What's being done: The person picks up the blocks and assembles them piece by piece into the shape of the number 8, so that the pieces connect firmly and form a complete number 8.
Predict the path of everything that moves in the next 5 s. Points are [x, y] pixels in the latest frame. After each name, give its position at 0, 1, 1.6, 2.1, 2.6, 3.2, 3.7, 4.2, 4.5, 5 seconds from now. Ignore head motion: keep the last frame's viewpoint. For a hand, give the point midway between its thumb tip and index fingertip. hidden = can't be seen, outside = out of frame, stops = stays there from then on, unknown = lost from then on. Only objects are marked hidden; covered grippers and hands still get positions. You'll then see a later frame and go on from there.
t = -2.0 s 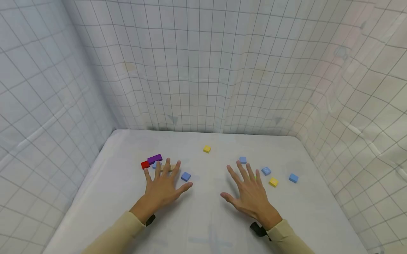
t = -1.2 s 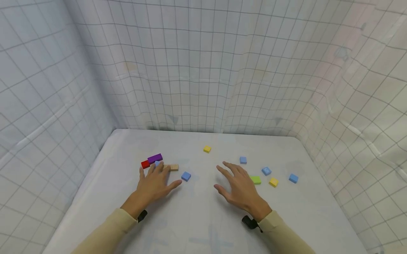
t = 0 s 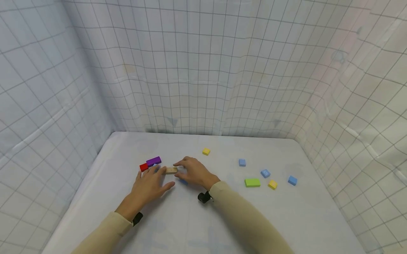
long wooden block: [170, 170] [170, 170] [180, 169] [186, 169] [193, 169] [202, 171] [207, 173] [209, 174] [210, 175] [211, 177]
left hand: [164, 176] [163, 175] [171, 174] [176, 175] [181, 176] [184, 176] [186, 179] [183, 179] stops
right hand: [168, 170] [168, 170] [179, 169] [183, 167] [190, 169] [198, 171] [204, 172] [206, 174] [207, 175] [208, 177]

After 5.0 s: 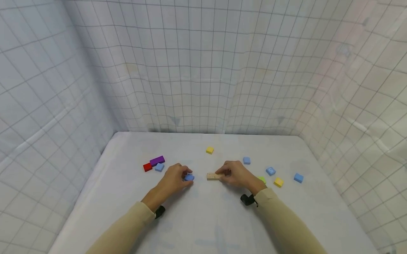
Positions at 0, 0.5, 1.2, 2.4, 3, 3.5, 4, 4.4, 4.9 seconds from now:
blue square block: [189, 178] [189, 177] [193, 177] [201, 174] [203, 173] stops
left hand: [186, 178] [187, 178] [190, 178] [198, 174] stops

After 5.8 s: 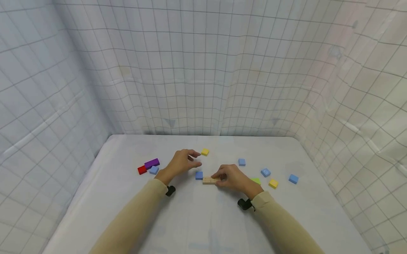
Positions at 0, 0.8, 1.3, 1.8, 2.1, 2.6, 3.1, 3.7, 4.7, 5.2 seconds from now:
yellow square block: [205, 152] [205, 152] [204, 153] [200, 155] [199, 156] [194, 159] [189, 164] [185, 169] [186, 179] [189, 183]
left hand: [194, 160] [202, 153] [199, 154] [195, 155] [193, 157] [189, 159] [184, 164] [181, 170] [182, 180] [184, 184]

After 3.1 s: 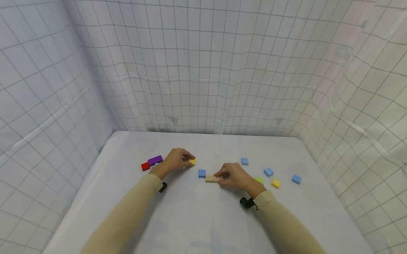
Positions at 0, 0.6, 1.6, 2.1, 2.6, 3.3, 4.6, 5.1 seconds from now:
yellow square block: [192, 162] [188, 167] [189, 177] [192, 181] [195, 183] [199, 184] stops
left hand: [187, 162] [184, 168] [185, 178] [187, 181] [191, 184] [195, 185] stops

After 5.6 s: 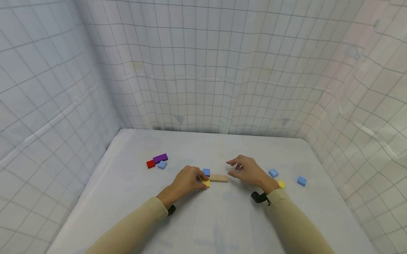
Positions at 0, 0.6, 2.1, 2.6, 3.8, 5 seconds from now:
blue square block: [250, 161] [250, 161] [240, 169] [236, 171] [232, 173] [231, 173]
right hand: [222, 168] [240, 161] [234, 170] [230, 173] [226, 175] [226, 175]

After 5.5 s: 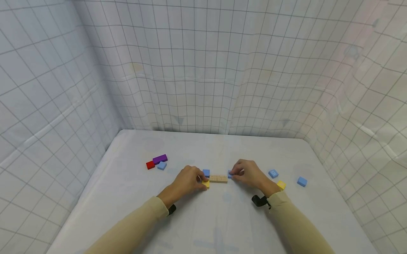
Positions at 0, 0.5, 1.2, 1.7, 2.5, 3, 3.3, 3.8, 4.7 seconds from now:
yellow square block: [281, 185] [281, 185] [281, 185] [281, 185] [281, 185] [281, 185] [281, 185] [280, 185] [274, 189]
right hand: [225, 177] [225, 177] [224, 177] [224, 177] [239, 169] [260, 172] [268, 179] [273, 184] [267, 188]

